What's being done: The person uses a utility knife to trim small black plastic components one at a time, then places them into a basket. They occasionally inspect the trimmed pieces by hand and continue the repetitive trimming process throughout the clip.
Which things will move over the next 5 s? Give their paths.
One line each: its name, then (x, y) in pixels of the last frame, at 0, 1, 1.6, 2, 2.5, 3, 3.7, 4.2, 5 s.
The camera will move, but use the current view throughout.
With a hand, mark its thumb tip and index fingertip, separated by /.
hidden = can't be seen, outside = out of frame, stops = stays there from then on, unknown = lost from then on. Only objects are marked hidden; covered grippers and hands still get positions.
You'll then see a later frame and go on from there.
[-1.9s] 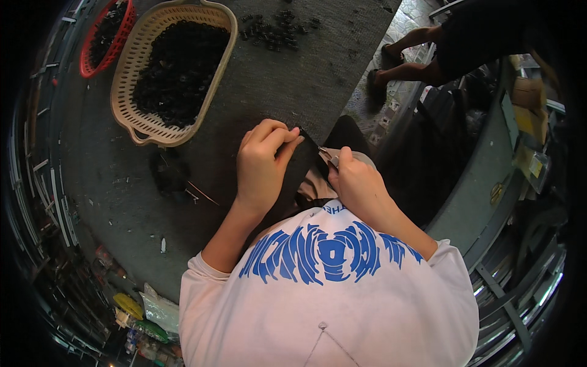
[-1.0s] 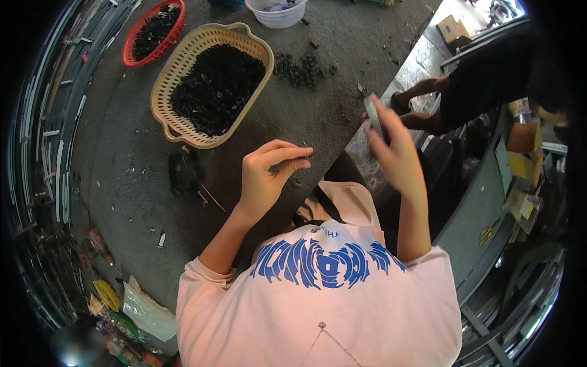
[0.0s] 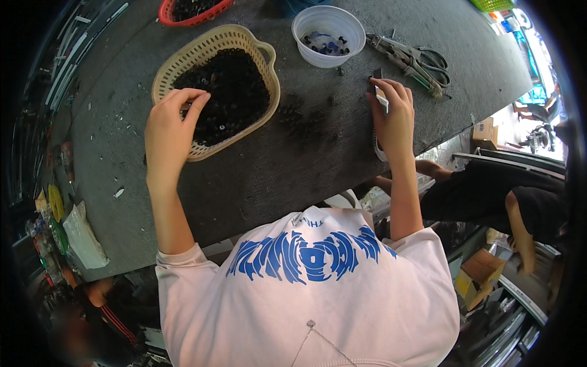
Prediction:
utility knife: (382, 108) (380, 82) stops
small black plastic component: hidden hidden hidden (325, 105) (336, 106) (330, 111) (360, 87) (329, 92) (318, 116)
left hand: (206, 96)/(200, 97) (224, 82)/(221, 72) (226, 70)/(221, 68) (309, 85)/(309, 93) (327, 107)/(330, 102) (326, 115)/(326, 103) (243, 69)/(245, 78) (232, 83)/(228, 80) (261, 81)/(264, 75)
right hand: (373, 94)/(374, 79) (277, 359)/outside (285, 249)/(261, 238) (330, 112)/(326, 99) (342, 110)/(339, 102) (332, 115)/(334, 108) (351, 99)/(357, 92) (335, 101)/(333, 87) (318, 119)/(317, 111)

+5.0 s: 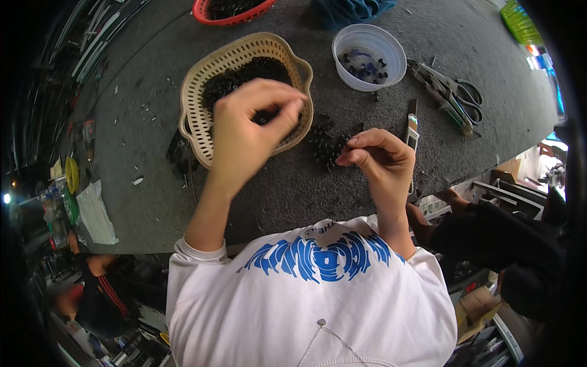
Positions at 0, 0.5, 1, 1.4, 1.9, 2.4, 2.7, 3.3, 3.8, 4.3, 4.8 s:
small black plastic component: (348, 148) (376, 139) (358, 149) (363, 152) (344, 149) hidden hidden hidden hidden hidden hidden
small black plastic component: (376, 96) (376, 96) (376, 96) (376, 96) (376, 96) (376, 96) (375, 97) (349, 131) (356, 139) (345, 151) (355, 139)
left hand: (295, 103)/(298, 96) (330, 141)/(330, 132) (344, 136)/(347, 132) (357, 152)/(360, 144) (341, 151)/(334, 152) (268, 100)/(263, 95) (272, 97)/(266, 95) (340, 126)/(348, 116) (349, 139)/(353, 129) (340, 148)/(336, 147) (261, 87)/(257, 84)
right hand: (347, 151)/(348, 141) (378, 143)/(377, 138) (362, 156)/(361, 148) (374, 159)/(366, 152) (339, 163)/(347, 155) (387, 80)/(402, 66) (375, 105)/(378, 95) (352, 142)/(355, 125) (360, 149)/(360, 134) (339, 161)/(347, 157) (351, 147)/(358, 137)

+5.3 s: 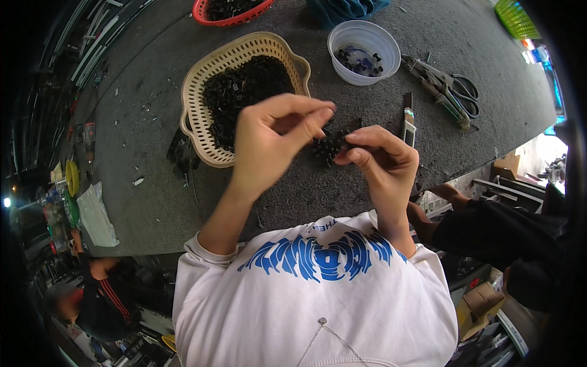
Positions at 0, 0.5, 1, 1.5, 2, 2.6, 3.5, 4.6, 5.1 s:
small black plastic component: (345, 143) (346, 149) (350, 138) (353, 128) hidden hidden hidden hidden hidden
small black plastic component: hidden hidden hidden hidden hidden hidden (352, 141) (343, 153) (342, 146)
left hand: (324, 113)/(326, 105) (343, 150)/(345, 138) (346, 143)/(340, 141) (358, 128)/(359, 116) (335, 128)/(333, 133) (270, 100)/(263, 96) (341, 128)/(344, 124) (334, 147)/(330, 148) (335, 145)/(344, 130)
right hand: (349, 153)/(347, 138) (344, 157)/(348, 146) (348, 150)/(354, 149) (374, 119)/(371, 108) (342, 137)/(343, 138) (363, 107)/(362, 90) (346, 153)/(354, 136) (335, 163)/(347, 159) (335, 159)/(348, 151)

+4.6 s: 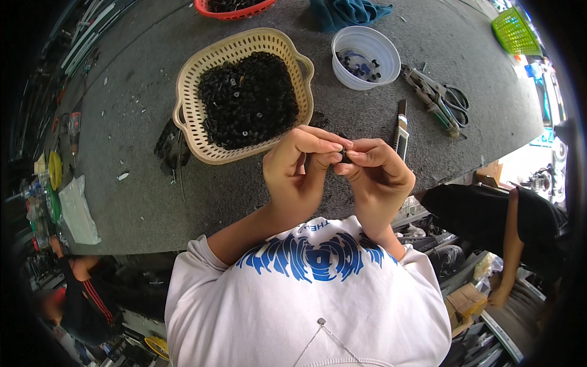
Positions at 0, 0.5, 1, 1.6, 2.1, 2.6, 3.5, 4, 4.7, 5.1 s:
small black plastic component: (344, 155) (344, 148) (330, 151) (348, 144) (362, 122) (337, 148) (336, 155) (328, 133) hidden hidden
left hand: (336, 149)/(332, 150) (338, 146)/(345, 132) (325, 146)/(328, 143) (285, 101)/(287, 89) (263, 108)/(259, 102) (321, 127)/(326, 115) (332, 149)/(337, 143) (318, 134)/(316, 130) (262, 111)/(256, 106) (253, 101)/(254, 89)
right hand: (335, 165)/(347, 161) (336, 160)/(349, 153) (314, 160)/(339, 159) (333, 151)/(356, 150) (363, 133)/(362, 115) (339, 154)/(338, 141) (332, 159)/(341, 150) (329, 135)/(336, 131) (350, 142)/(347, 134) (352, 144)/(350, 130)

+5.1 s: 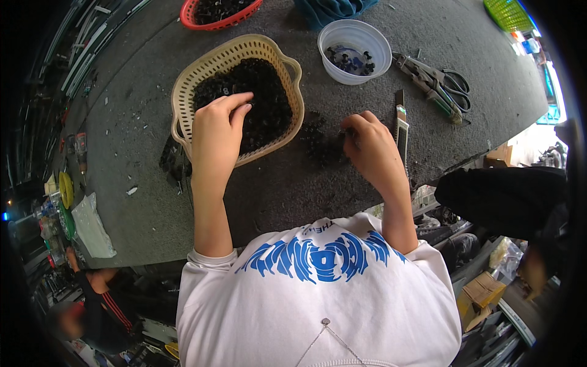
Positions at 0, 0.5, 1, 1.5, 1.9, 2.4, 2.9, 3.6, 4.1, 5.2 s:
small black plastic component: hidden (333, 129) (321, 128) (310, 142) (300, 136) (301, 136) (290, 141) (317, 129) (310, 121) (299, 139)
left hand: (247, 108)/(247, 96) (247, 101)/(245, 83) (241, 96)/(241, 74) (295, 116)/(303, 108) (290, 122)/(296, 125) (295, 131)/(300, 124) (287, 138)/(280, 152) (241, 118)/(235, 111) (249, 111)/(247, 105) (289, 129)/(304, 129)
right hand: (352, 140)/(348, 127) (336, 136)/(336, 125) (324, 135)/(322, 123) (320, 149)/(319, 137) (315, 143)/(309, 137) (314, 143)/(311, 139) (296, 153)/(308, 154) (314, 139)/(320, 125) (314, 131)/(313, 116) (313, 149)/(307, 143)

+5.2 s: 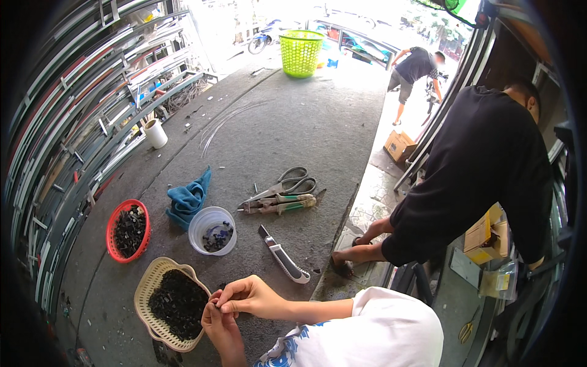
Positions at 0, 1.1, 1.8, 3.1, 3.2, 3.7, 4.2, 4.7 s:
small black plastic component: hidden hidden hidden hidden hidden (228, 292) (229, 296) (226, 305)
left hand: (209, 304)/(219, 298) (221, 304)/(222, 300) (214, 307)/(218, 312) (192, 300)/(187, 296) (190, 297)/(185, 295) (204, 294)/(205, 290) (229, 300)/(225, 289) (224, 305)/(222, 307)
right hand: (223, 308)/(220, 307) (227, 309)/(223, 303) (220, 314)/(223, 311) (239, 288)/(230, 284) (240, 288)/(232, 285) (229, 295)/(227, 287) (235, 298)/(231, 294) (229, 311)/(232, 306)

